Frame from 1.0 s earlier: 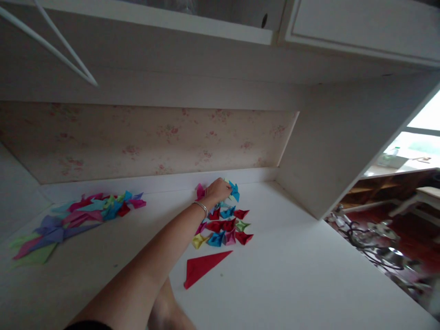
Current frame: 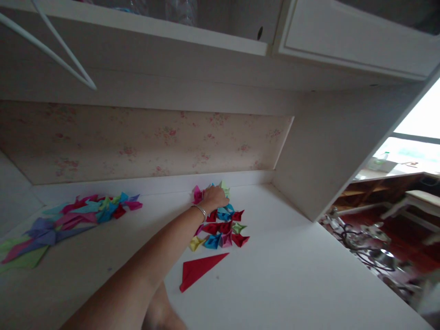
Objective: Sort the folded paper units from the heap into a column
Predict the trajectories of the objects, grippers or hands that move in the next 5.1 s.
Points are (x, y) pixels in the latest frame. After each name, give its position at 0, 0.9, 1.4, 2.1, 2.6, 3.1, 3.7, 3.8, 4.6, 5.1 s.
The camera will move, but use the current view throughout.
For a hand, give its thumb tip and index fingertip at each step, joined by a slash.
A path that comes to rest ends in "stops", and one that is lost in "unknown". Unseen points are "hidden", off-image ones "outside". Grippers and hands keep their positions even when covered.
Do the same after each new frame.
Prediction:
magenta folded paper unit: (134, 205) (134, 205) (134, 205) (134, 205) (134, 205) (133, 207) (134, 244) (134, 255) (122, 276) (119, 276)
left hand: (226, 202)/(221, 198) (213, 206)/(212, 200) (210, 204)/(211, 203) (115, 280)/(125, 272) (98, 286)/(108, 286) (101, 285)/(110, 286) (94, 280)/(105, 281) (92, 280)/(105, 281) (90, 295)/(104, 292) (83, 287)/(101, 283)

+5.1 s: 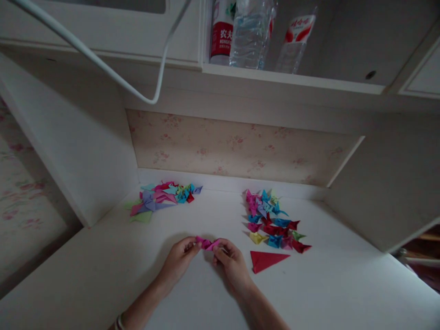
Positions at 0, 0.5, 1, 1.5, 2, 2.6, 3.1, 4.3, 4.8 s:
magenta folded paper unit: (208, 244) (209, 245) (207, 242) (208, 242) (209, 244) (209, 246) (212, 241) (318, 229) (309, 227)
right hand: (214, 246)/(213, 247) (220, 240)/(217, 242) (222, 240)/(218, 243) (222, 239)/(218, 244) (221, 240)/(217, 243) (220, 240)/(217, 244) (223, 239)/(221, 243) (320, 228)/(316, 229) (314, 227)/(308, 226)

